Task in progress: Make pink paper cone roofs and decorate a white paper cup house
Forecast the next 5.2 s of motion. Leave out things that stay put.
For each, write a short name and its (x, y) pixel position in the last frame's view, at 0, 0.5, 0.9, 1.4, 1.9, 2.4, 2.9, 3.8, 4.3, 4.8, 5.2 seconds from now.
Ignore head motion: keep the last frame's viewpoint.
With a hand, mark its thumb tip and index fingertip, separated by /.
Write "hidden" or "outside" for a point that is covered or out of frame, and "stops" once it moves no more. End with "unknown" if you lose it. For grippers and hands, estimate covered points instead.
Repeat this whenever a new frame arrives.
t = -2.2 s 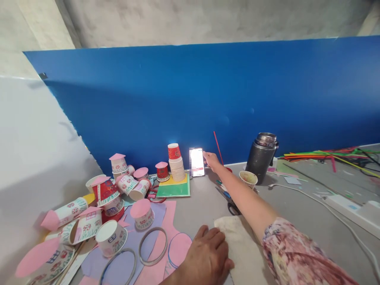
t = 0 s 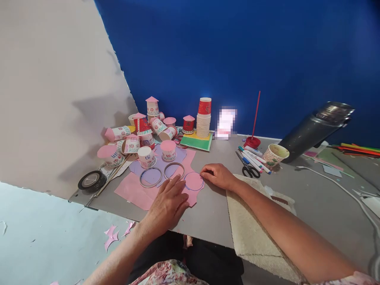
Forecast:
pink paper sheet: (188, 186) (188, 186) (188, 186) (188, 186) (188, 186) (188, 180) (194, 179) (183, 162) (183, 167) (214, 140) (205, 150)
black-handled scissors: (249, 169) (249, 169) (249, 169) (249, 169) (249, 169) (249, 169) (249, 169) (249, 169) (249, 169) (248, 165) (267, 134)
gray metal ring: (174, 171) (175, 171) (156, 179) (135, 179) (131, 178) stops
left hand: (187, 201)/(189, 201) (173, 180)/(177, 182) (155, 189)/(160, 189) (135, 186)/(137, 187) (186, 206)/(186, 197) (182, 194)/(185, 194) (180, 196)/(181, 184) (197, 178)/(197, 176) (184, 185)/(181, 181) (198, 159)/(193, 162) (195, 153)/(192, 149)
right hand: (202, 174)/(201, 177) (201, 176)/(201, 179) (199, 182)/(199, 178) (201, 180)/(199, 178) (203, 172)/(200, 173) (199, 167)/(201, 181) (206, 176)/(213, 178) (194, 171)/(197, 177) (249, 171)/(256, 175) (249, 170)/(252, 172) (258, 147)/(250, 146)

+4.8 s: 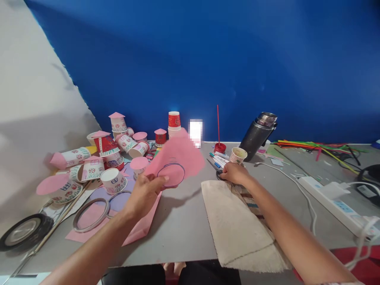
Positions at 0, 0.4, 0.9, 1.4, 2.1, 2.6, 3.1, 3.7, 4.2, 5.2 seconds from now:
pink paper sheet: (177, 159) (177, 167) (165, 154) (169, 156) (173, 161) stops
black-handled scissors: (220, 172) (225, 145) (187, 183) stops
left hand: (171, 176)/(166, 181) (169, 170)/(166, 166) (159, 165)/(157, 164) (160, 166)/(158, 166) (166, 171)/(164, 170) (167, 172)/(165, 168) (166, 172)/(165, 169) (167, 171)/(166, 168) stops
right hand: (222, 176)/(224, 177) (221, 156)/(216, 156) (190, 187)/(193, 198) (188, 189)/(192, 198) stops

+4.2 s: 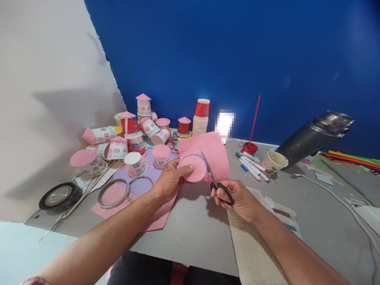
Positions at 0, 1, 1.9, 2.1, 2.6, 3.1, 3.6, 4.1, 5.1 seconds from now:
left hand: (197, 167)/(195, 164) (195, 164)/(195, 161) (195, 164)/(194, 160) (195, 164)/(194, 159) (194, 163)/(193, 159) (193, 163)/(193, 158) (192, 162)/(192, 159) (191, 161)/(190, 160) (192, 164)/(192, 162)
right hand: (215, 189)/(212, 198) (215, 189)/(214, 198) (213, 190)/(216, 199) (213, 191)/(215, 199) (213, 191)/(217, 201) (213, 191)/(216, 200) (214, 191)/(216, 200) (213, 192)/(216, 201) (214, 191)/(218, 203)

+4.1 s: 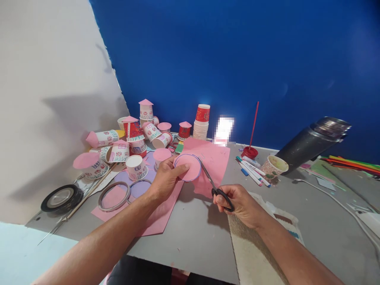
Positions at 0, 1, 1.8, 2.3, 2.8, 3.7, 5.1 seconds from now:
pink paper sheet: (210, 161) (211, 163) (213, 164) (214, 164) (213, 168) (211, 171) (211, 172)
left hand: (191, 165)/(191, 163) (193, 167)/(193, 165) (193, 168)/(191, 166) (192, 169)/(192, 165) (194, 171)/(195, 168) (191, 173)/(193, 172) (191, 173)/(192, 168)

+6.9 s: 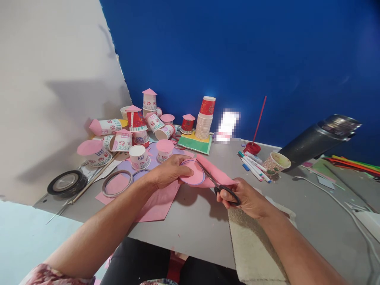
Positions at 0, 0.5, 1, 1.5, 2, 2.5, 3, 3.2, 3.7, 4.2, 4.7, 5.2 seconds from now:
pink paper sheet: (213, 172) (211, 176) (212, 172) (216, 173) (218, 173) (223, 170) (222, 165) (222, 174) (222, 183) (221, 182) (220, 183) (221, 177)
left hand: (195, 174)/(195, 174) (192, 176)/(194, 176) (196, 168)/(193, 169) (198, 169)/(196, 170) (197, 170)/(197, 172) (198, 168)/(195, 169) (192, 161)/(192, 163) (196, 171)/(195, 172) (197, 181)/(196, 180) (196, 181)/(194, 180) (197, 182)/(193, 181) (196, 171)/(194, 171)
right hand: (218, 192)/(219, 202) (219, 195)/(222, 205) (219, 192)/(220, 204) (219, 190)/(219, 202) (221, 193)/(222, 203) (225, 187)/(220, 202) (223, 188)/(213, 207) (222, 191)/(214, 207) (220, 199)/(217, 212) (218, 199)/(216, 211) (218, 200)/(218, 210) (220, 194)/(219, 205)

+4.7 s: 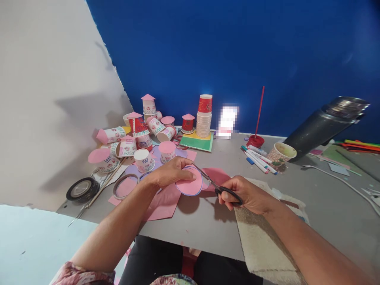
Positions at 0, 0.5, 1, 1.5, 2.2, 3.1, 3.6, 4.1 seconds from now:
pink paper circle: hidden hidden hidden hidden hidden (190, 176) (194, 166) (195, 162)
black-handled scissors: (218, 188) (220, 183) (219, 185) (219, 186) (219, 187) (224, 180) (226, 172) (222, 170)
left hand: (198, 179)/(195, 179) (197, 168)/(195, 169) (199, 171)/(199, 170) (197, 173)/(197, 173) (196, 173)/(197, 174) (197, 172)/(196, 176) (200, 161)/(197, 159) (185, 162)/(197, 164)
right hand: (219, 194)/(222, 205) (221, 188)/(223, 200) (220, 189)/(220, 200) (219, 191)/(223, 202) (219, 194)/(223, 203) (226, 190)/(225, 196) (225, 173)/(221, 184) (223, 178)/(228, 180)

